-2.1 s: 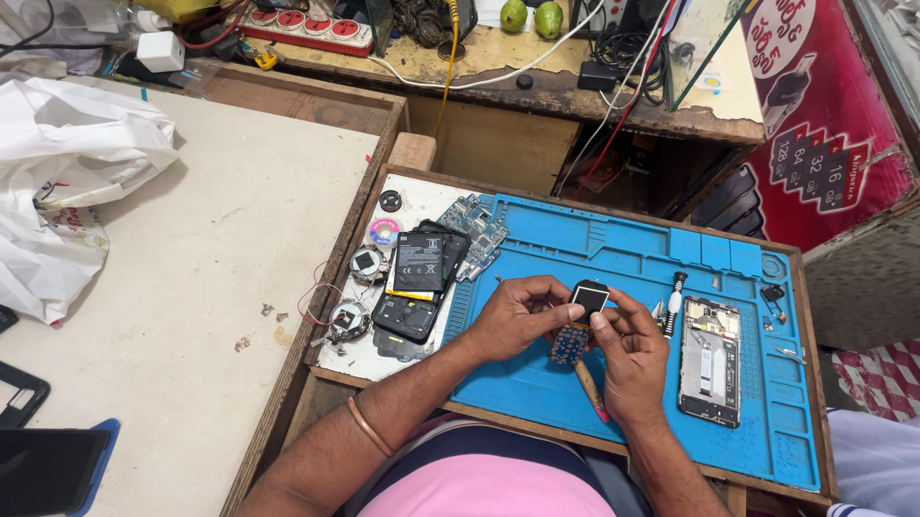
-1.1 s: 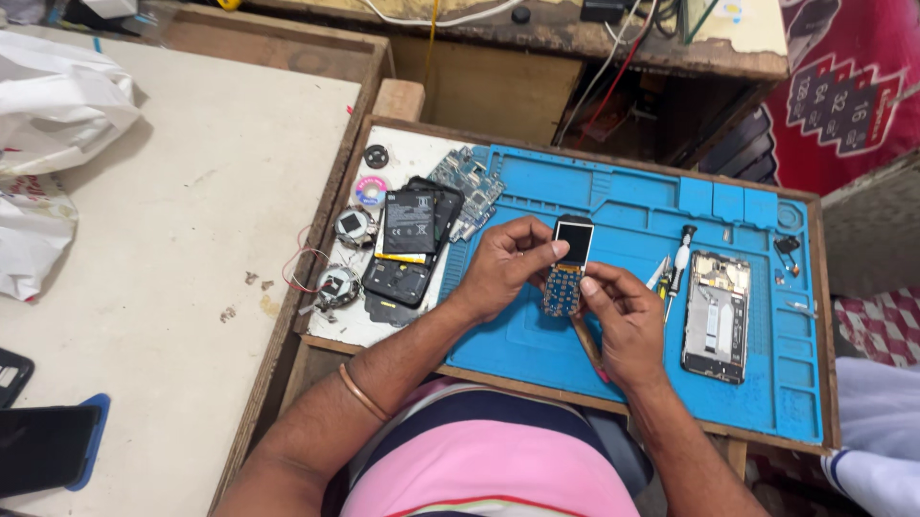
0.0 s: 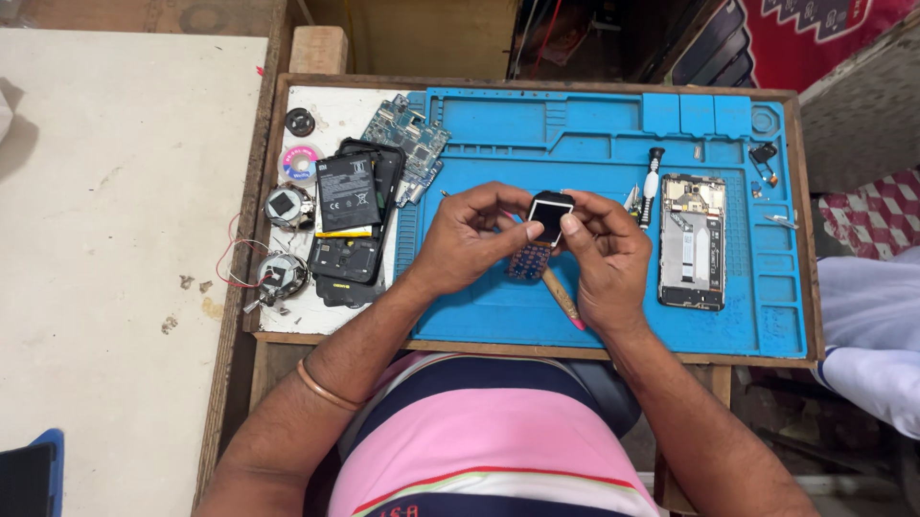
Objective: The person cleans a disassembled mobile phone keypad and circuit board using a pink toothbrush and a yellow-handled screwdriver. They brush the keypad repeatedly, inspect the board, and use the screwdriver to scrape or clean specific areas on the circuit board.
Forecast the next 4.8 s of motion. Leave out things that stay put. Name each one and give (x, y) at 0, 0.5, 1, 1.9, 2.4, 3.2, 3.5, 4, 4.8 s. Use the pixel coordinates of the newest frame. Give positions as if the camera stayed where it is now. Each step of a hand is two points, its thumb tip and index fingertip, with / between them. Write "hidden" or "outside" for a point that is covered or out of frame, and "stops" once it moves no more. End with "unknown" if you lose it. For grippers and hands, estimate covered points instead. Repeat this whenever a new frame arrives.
keypad phone circuit board with screen: (538, 240) (536, 243) (535, 243) (534, 257) (534, 258) (527, 248) (513, 222) (516, 226) (521, 238)
left hand: (532, 232)/(535, 209) (528, 225)/(533, 196) (531, 231)/(535, 192) (529, 234)/(535, 206) (529, 241)/(533, 206) (521, 223)/(516, 187) (496, 194)/(486, 171) (498, 200)/(487, 173) (509, 213)/(496, 187)
right hand: (568, 220)/(565, 196) (560, 226)/(562, 199) (549, 237)/(561, 200) (554, 241)/(560, 211) (551, 244)/(557, 215) (557, 243)/(565, 199) (544, 252)/(541, 220) (530, 262)/(528, 256) (553, 237)/(541, 230)

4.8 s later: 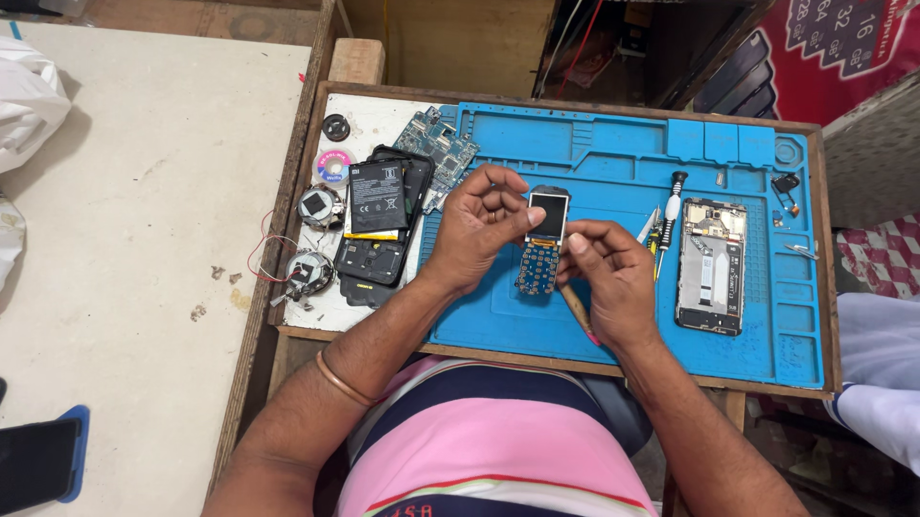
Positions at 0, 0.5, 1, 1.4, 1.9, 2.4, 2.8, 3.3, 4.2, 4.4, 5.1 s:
keypad phone circuit board with screen: (543, 240) (555, 251) (553, 254) (554, 255) (555, 257) (559, 253) (562, 261) (554, 262) (555, 259) (556, 257) (527, 209)
left hand: (534, 214)/(523, 188) (552, 238)/(554, 191) (551, 242)/(555, 209) (552, 242)/(555, 214) (553, 242)/(557, 209) (556, 242)/(564, 203) (558, 244)/(568, 209) (554, 240)/(560, 207) (546, 237)/(551, 203) (548, 237)/(552, 204) (513, 191)/(505, 158)
right hand: (575, 241)/(563, 233) (579, 239)/(583, 216) (578, 242)/(583, 218) (577, 243)/(583, 220) (580, 241)/(585, 217) (585, 236)/(590, 211) (590, 246)/(596, 220) (624, 240)/(616, 225) (586, 251)/(592, 225) (581, 257)/(597, 219) (645, 240)/(646, 219)

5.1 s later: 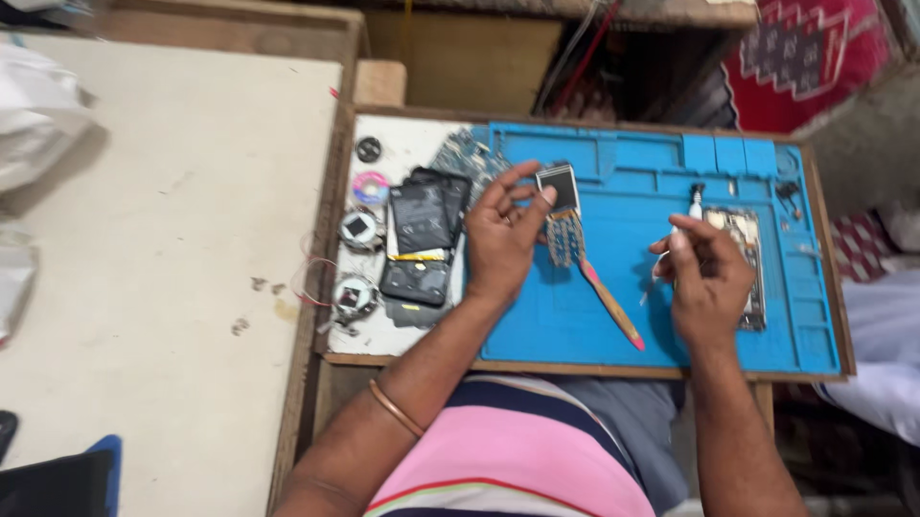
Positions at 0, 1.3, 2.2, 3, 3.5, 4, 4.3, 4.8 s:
keypad phone circuit board with screen: (562, 213) (558, 219) (598, 261) (588, 251) (573, 234) (569, 233) (567, 232) (574, 243)
pink toothbrush: (601, 292) (643, 238) (687, 246) (680, 255) (680, 258) (682, 254) (681, 253) (656, 244)
left hand: (549, 196)/(538, 164) (549, 197)/(538, 168) (601, 244)/(607, 210) (587, 226)/(590, 203) (568, 206)/(566, 187) (560, 204)/(559, 185) (559, 204)/(557, 184) (571, 212)/(570, 189)
right hand: (674, 239)/(673, 219) (648, 257)/(648, 228) (631, 246)/(622, 230) (621, 255)/(625, 219) (621, 257)/(623, 224) (624, 256)/(627, 225) (624, 256)/(627, 224) (606, 255)/(608, 222)

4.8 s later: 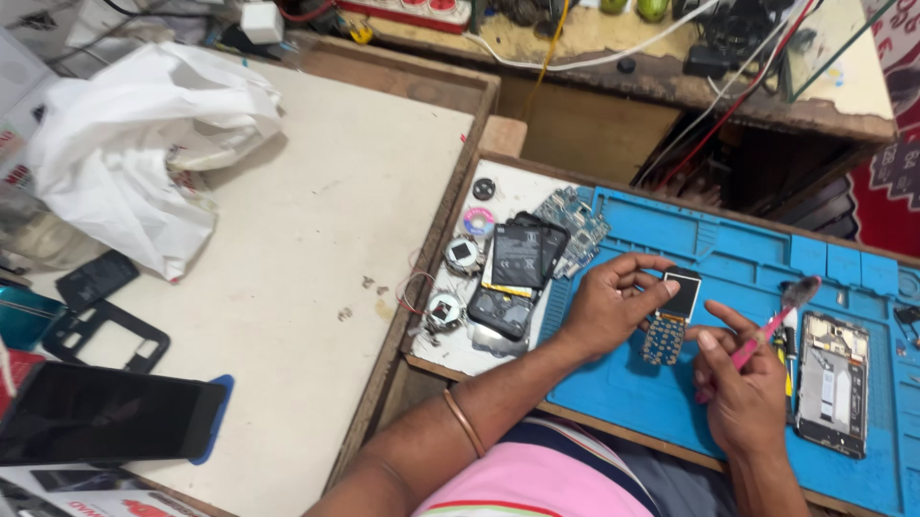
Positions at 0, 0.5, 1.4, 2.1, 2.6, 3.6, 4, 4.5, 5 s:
keypad phone circuit board with screen: (671, 316) (677, 321) (659, 335) (658, 338) (659, 341) (653, 331) (655, 333) (661, 337) (660, 342)
pink toothbrush: (762, 337) (772, 320) (743, 314) (746, 320) (750, 321) (738, 323) (742, 324) (753, 325) (753, 326)
left hand: (674, 285)/(675, 264) (673, 296)/(679, 272) (657, 318)/(665, 295) (656, 322)/(667, 294) (658, 320)/(664, 297) (653, 313)/(661, 285) (657, 320)/(663, 291) (660, 324)/(664, 298) (660, 325)/(665, 301)
right hand: (704, 336)/(711, 304) (696, 322)/(700, 304) (685, 320)/(686, 307) (674, 329)/(687, 309) (676, 327)/(685, 308) (653, 347)/(686, 298) (682, 328)/(684, 309) (690, 325)/(690, 313) (690, 325)/(687, 314)

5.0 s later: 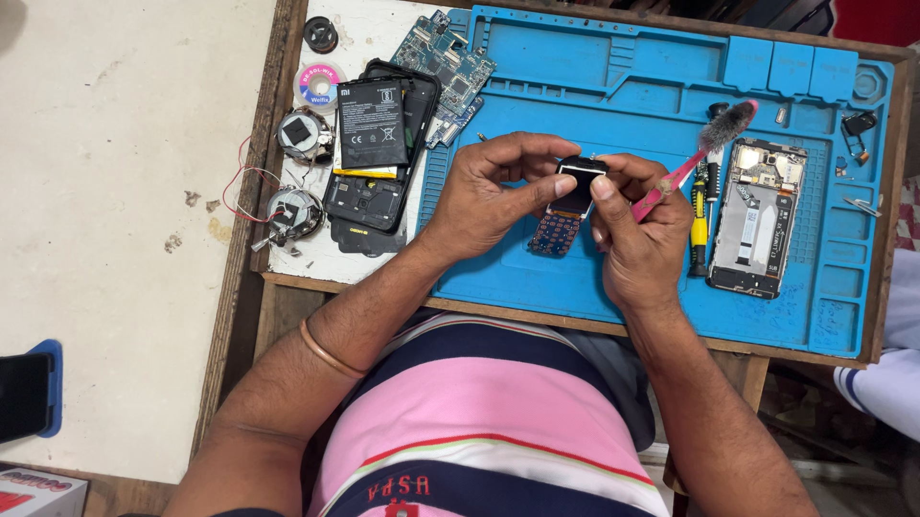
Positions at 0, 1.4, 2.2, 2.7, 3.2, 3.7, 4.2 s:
keypad phone circuit board with screen: (566, 208) (579, 204) (577, 204) (573, 196) (561, 178) stops
left hand: (566, 188)/(573, 153) (572, 190)/(571, 199) (569, 193)/(574, 166) (561, 180)/(565, 161) (546, 163)/(550, 142) stops
right hand: (602, 183)/(603, 166) (611, 171)/(613, 156) (606, 173)/(612, 157) (616, 169)/(610, 152) (594, 182)/(594, 167) stops

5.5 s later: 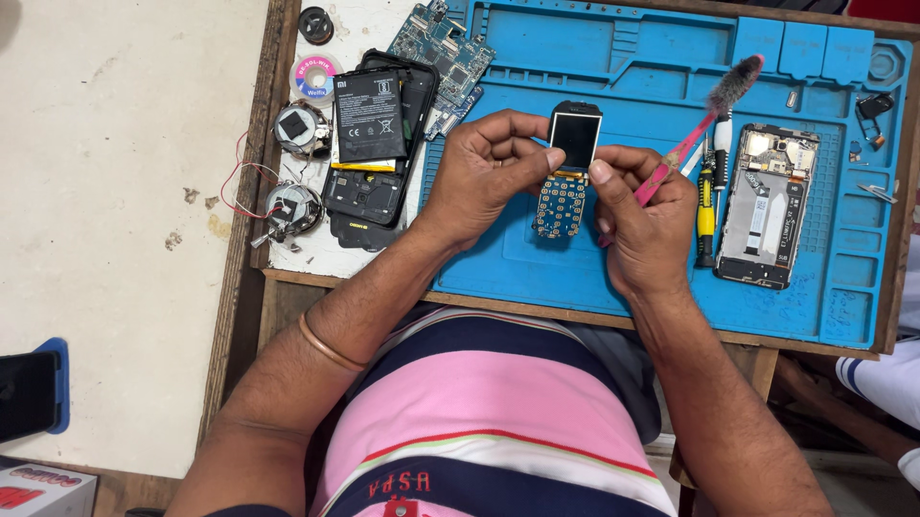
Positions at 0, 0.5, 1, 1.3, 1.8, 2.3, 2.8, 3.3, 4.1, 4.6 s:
pink toothbrush: (680, 151) (696, 153) (703, 156) (703, 157) (700, 149) (696, 146) (696, 146) (698, 152) (704, 157) (679, 167)
left hand: (555, 156)/(559, 132) (561, 173)/(566, 143) (564, 179)/(571, 147) (563, 178)/(568, 162) (563, 177)/(563, 162) (561, 169)/(561, 158) (562, 169)/(562, 154) (561, 173)/(565, 148) (565, 168)/(575, 149) (553, 149)/(564, 136)
right hand: (599, 169)/(595, 156) (609, 169)/(612, 141) (612, 163)/(618, 136) (611, 165)/(619, 143) (608, 163)/(612, 141) (603, 164)/(607, 140) (600, 166)/(608, 137) (598, 172)/(612, 138) (611, 160)/(616, 137) (563, 196)/(614, 120)

